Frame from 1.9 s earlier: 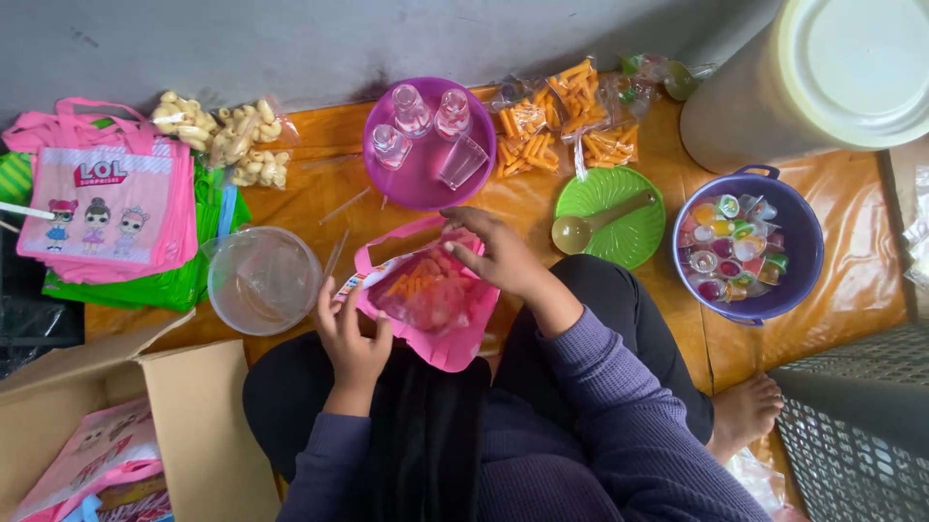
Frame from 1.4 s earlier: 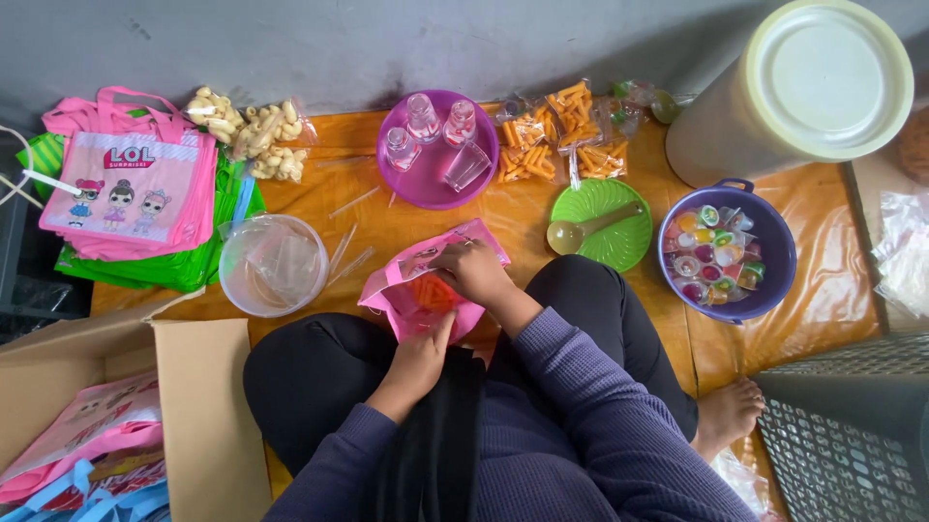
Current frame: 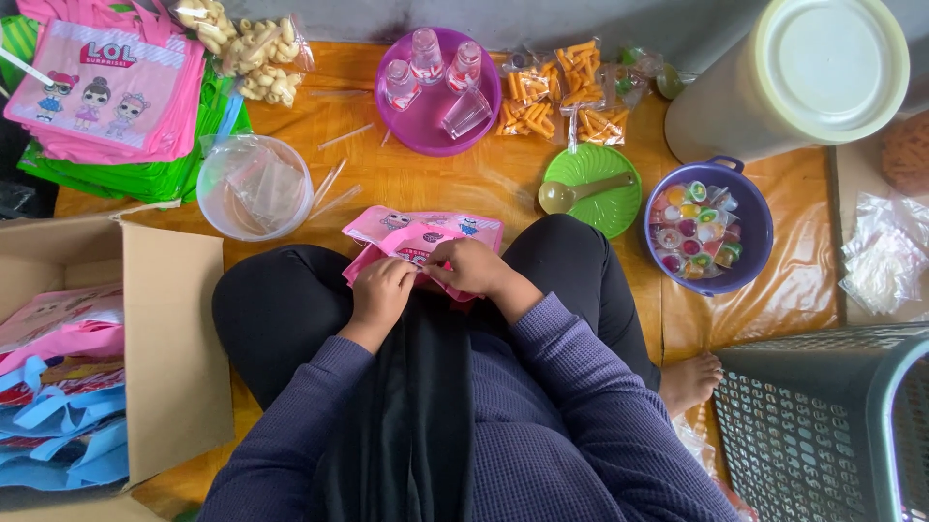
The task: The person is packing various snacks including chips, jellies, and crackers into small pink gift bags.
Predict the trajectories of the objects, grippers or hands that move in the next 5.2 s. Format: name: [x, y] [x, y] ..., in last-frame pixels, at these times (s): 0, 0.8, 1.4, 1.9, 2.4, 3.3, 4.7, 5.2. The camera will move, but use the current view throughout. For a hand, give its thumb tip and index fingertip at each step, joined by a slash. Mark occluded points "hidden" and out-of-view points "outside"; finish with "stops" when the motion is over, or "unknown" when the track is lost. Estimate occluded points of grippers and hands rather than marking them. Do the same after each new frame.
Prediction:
pink LOL gift bag: [421, 249] [406, 250] outside [63, 307] [18, 284] [43, 264] stops
pink LOL gift bag: [99, 87] [99, 87] [99, 87] [99, 87] [99, 87] [103, 92] [434, 241] [448, 253]
left hand: [414, 267]/[412, 272] [368, 259]/[372, 260] outside outside [127, 272]/[141, 262] [151, 148]/[163, 155] [368, 255]/[376, 260] [414, 250]/[411, 219]
right hand: [427, 272]/[424, 266] [465, 263]/[449, 248] [33, 269]/outside [265, 290]/[231, 262] [410, 265]/[418, 236] [416, 286]/[413, 242] [439, 232]/[472, 169] [395, 308]/[391, 329]

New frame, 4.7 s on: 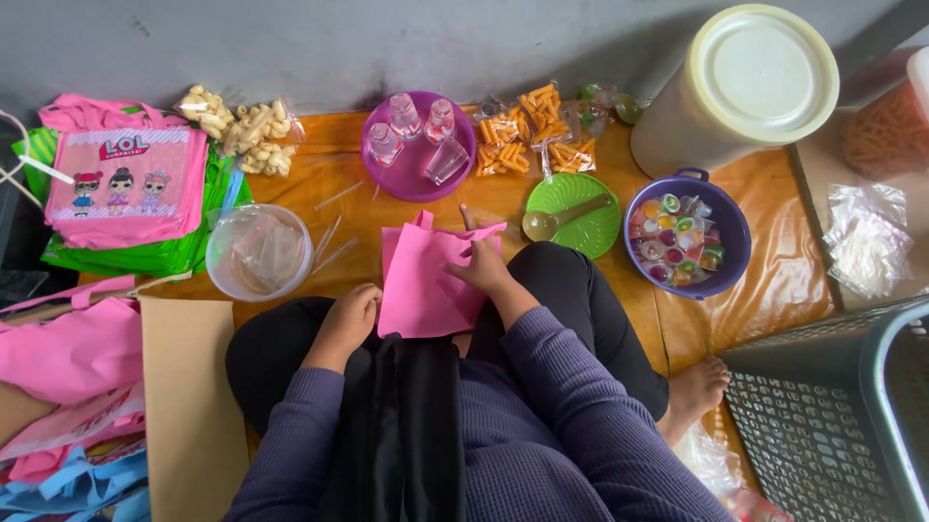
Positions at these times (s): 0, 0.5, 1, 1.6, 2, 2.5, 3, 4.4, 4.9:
pink LOL gift bag: [433, 278] [446, 287] [421, 285] [414, 261] [418, 260] [443, 272] [430, 281] [415, 236] [424, 239]
clear sealed water cup: [444, 161] [444, 161] [444, 161] [444, 161] [444, 161] [444, 161] [444, 161] [437, 164] [417, 256]
left hand: [373, 299]/[380, 303] [414, 288]/[408, 259] [362, 271]/[358, 274] [339, 264]/[340, 256] [359, 282]/[361, 270] [372, 299]/[386, 262] [356, 285]/[364, 250] [385, 279]/[363, 227] [387, 285]/[360, 228]
right hand: [435, 268]/[459, 208] [402, 346]/[401, 366] [414, 358]/[425, 378] [424, 335]/[435, 323] [415, 312]/[426, 304] [409, 283]/[407, 281] [409, 283]/[423, 272] [447, 159]/[440, 152] [415, 259]/[423, 270]

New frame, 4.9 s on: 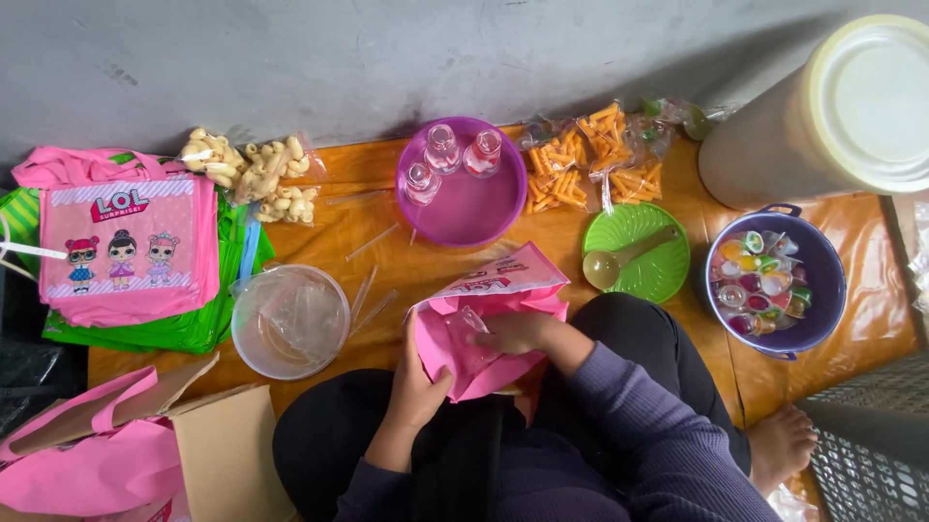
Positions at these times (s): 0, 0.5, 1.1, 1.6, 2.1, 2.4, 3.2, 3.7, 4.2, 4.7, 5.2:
pink LOL gift bag: [486, 322] [477, 324] [507, 287] [475, 309] [475, 311] [486, 319] [486, 317] [498, 327] [495, 318] [482, 320] [517, 335]
packet of pale crackers: [287, 204] [287, 204] [295, 209] [462, 350] [449, 309] [467, 293] hidden hidden hidden hidden hidden
packet of orange stick snacks: [634, 181] [634, 181] [634, 181] [634, 181] [634, 181] [634, 181] [626, 176] [588, 252] [500, 322] [492, 325] [521, 331]
clear packet of jelly cups: [650, 136] [650, 136] [650, 136] [650, 136] [650, 136] [650, 136] [650, 136] [650, 136] [650, 136] [613, 169] [570, 261]
left hand: [444, 372]/[410, 309] [451, 372]/[421, 306] [454, 370]/[428, 316] [446, 361]/[414, 311] [478, 386]/[472, 354] [478, 402]/[482, 400] [490, 412]/[508, 383] [518, 417]/[538, 415] [523, 419]/[528, 386] [498, 414]/[504, 406] [542, 451]/[559, 448]
right hand: [471, 335]/[477, 338] [386, 274]/[404, 287] [339, 234]/[296, 219] [486, 345]/[449, 323] [454, 328]/[445, 296] [459, 317]/[456, 269] [592, 194]/[621, 167] [634, 263]/[606, 240] [617, 160]/[618, 137] [607, 177]/[616, 171] [594, 271]/[593, 257]

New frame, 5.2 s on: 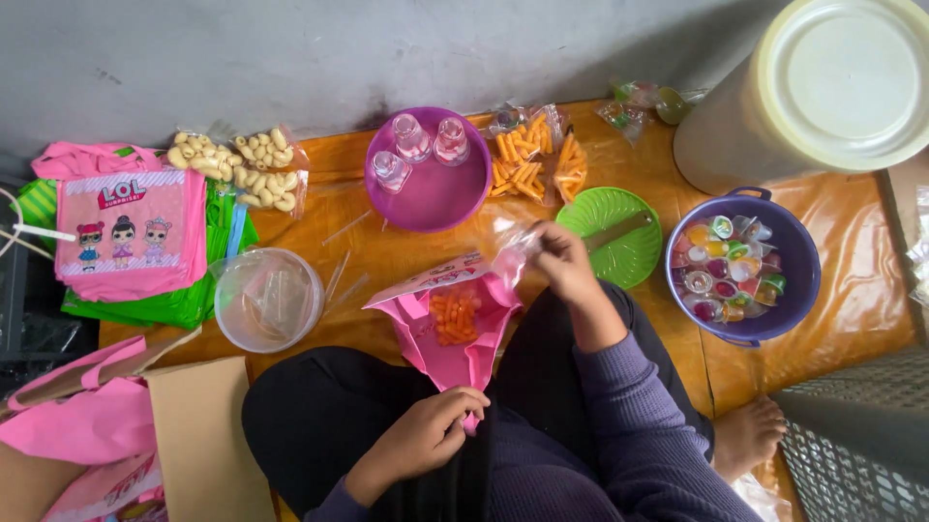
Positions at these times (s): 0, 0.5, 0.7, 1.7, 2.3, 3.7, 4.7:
pink LOL gift bag: [447, 319] [450, 358] [450, 360] [452, 341] [440, 345] [421, 376] outside
packet of orange stick snacks: [454, 316] [459, 343] [459, 339] [462, 329] hidden hidden hidden
left hand: [463, 427]/[477, 425] [474, 475]/[498, 461] [459, 425]/[464, 382] [467, 372]/[464, 370] [429, 356]/[430, 355] [409, 369]/[413, 371] outside
right hand: [535, 261]/[531, 247] [461, 301]/[452, 276] [461, 303]/[456, 295] [464, 308]/[463, 299] [456, 347]/[455, 341] [444, 387]/[437, 375] [386, 411]/[367, 397]

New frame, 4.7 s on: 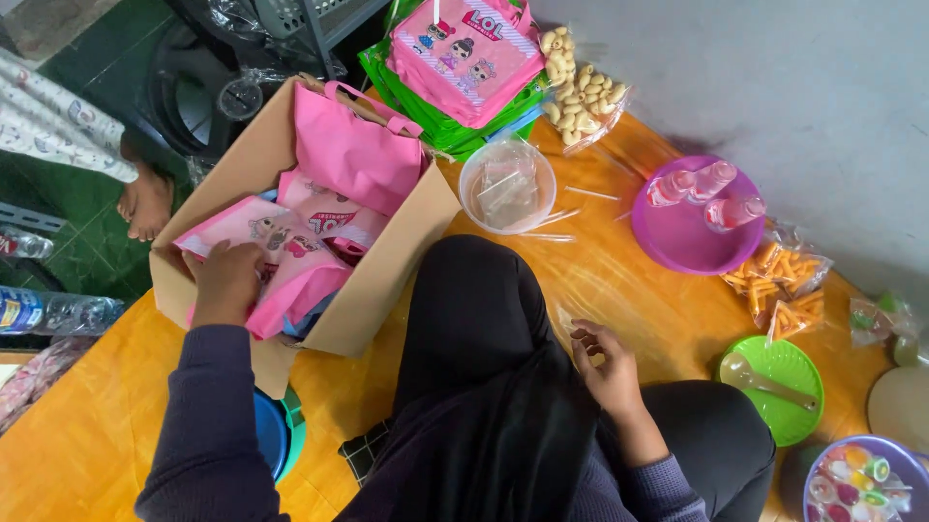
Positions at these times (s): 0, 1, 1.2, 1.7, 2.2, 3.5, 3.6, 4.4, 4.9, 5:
pink LOL gift bag: [269, 261] hidden hidden hidden [284, 233] stops
pink LOL gift bag: [464, 51] [469, 42] [461, 52] [530, 80] [651, 339] [629, 338] [626, 338] [614, 338] [632, 337] [638, 327]
left hand: [248, 269]/[266, 271] [478, 114]/[472, 89] [466, 115]/[464, 113] [482, 124]/[477, 119] [579, 317]/[599, 300] [580, 285]/[577, 287] [577, 281]/[573, 282] [582, 264]/[575, 254] [593, 279]/[601, 290] [595, 278]/[606, 288]
right hand: [575, 342]/[575, 320] [630, 337]/[630, 332] [629, 334]/[625, 329] [635, 322]/[657, 304] [647, 332]/[668, 320] [610, 351]/[603, 343] [613, 344]/[612, 334] [588, 391]/[576, 376] [585, 326]/[582, 318] [581, 328]/[578, 319]

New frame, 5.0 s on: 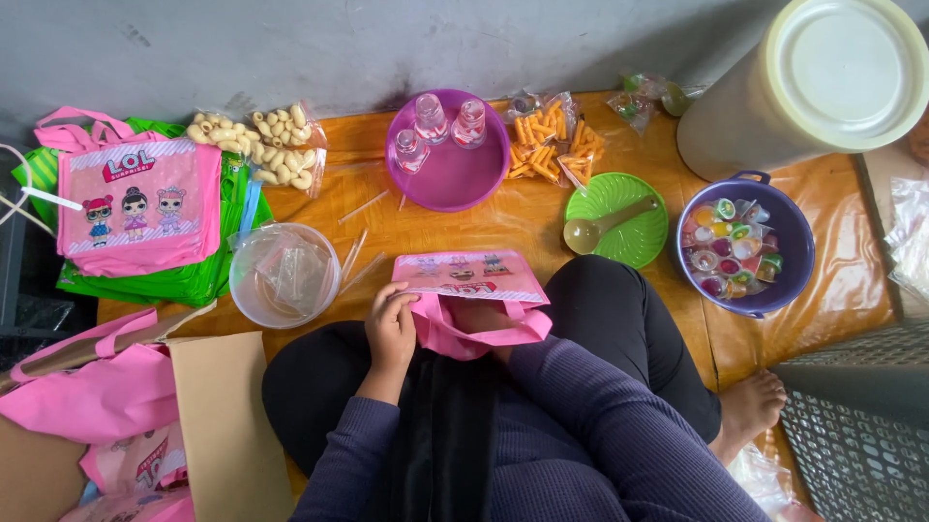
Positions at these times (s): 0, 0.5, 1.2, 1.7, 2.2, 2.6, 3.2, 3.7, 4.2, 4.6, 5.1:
pink LOL gift bag: [469, 300] [460, 285] [454, 300] [454, 294] [443, 293] [456, 283] [435, 288] [469, 262] [456, 283] [454, 276] [452, 271]
clear sealed water cup: [411, 149] [411, 149] [411, 149] [411, 149] [409, 161] [436, 308] hidden hidden hidden hidden hidden
packet of pale crackers: [287, 165] [287, 165] [287, 165] [287, 165] [287, 165] [287, 165] [287, 165] [301, 173] [388, 246] [485, 268] [489, 264]
packet of orange stick snacks: [582, 152] [582, 152] [582, 152] [582, 152] [582, 152] [582, 152] [582, 152] [582, 152] [582, 152] [578, 149] [553, 169]
left hand: [401, 299]/[415, 299] [394, 304]/[384, 271] [395, 305]/[385, 271] [396, 317]/[388, 267] [403, 311]/[393, 265] [401, 312]/[385, 265] [403, 311]/[376, 264] [422, 314]/[395, 267] [412, 305]/[377, 259] [406, 301]/[374, 251] [409, 286]/[379, 248]
right hand: [448, 326]/[442, 318] [446, 344]/[436, 328] [456, 362]/[435, 336] [415, 218]/[413, 213] [418, 169]/[403, 143] [434, 284]/[411, 266] [328, 205]/[319, 194] [332, 211]/[318, 189] [423, 259]/[392, 245] [556, 160]/[577, 127] [556, 183]/[554, 157]

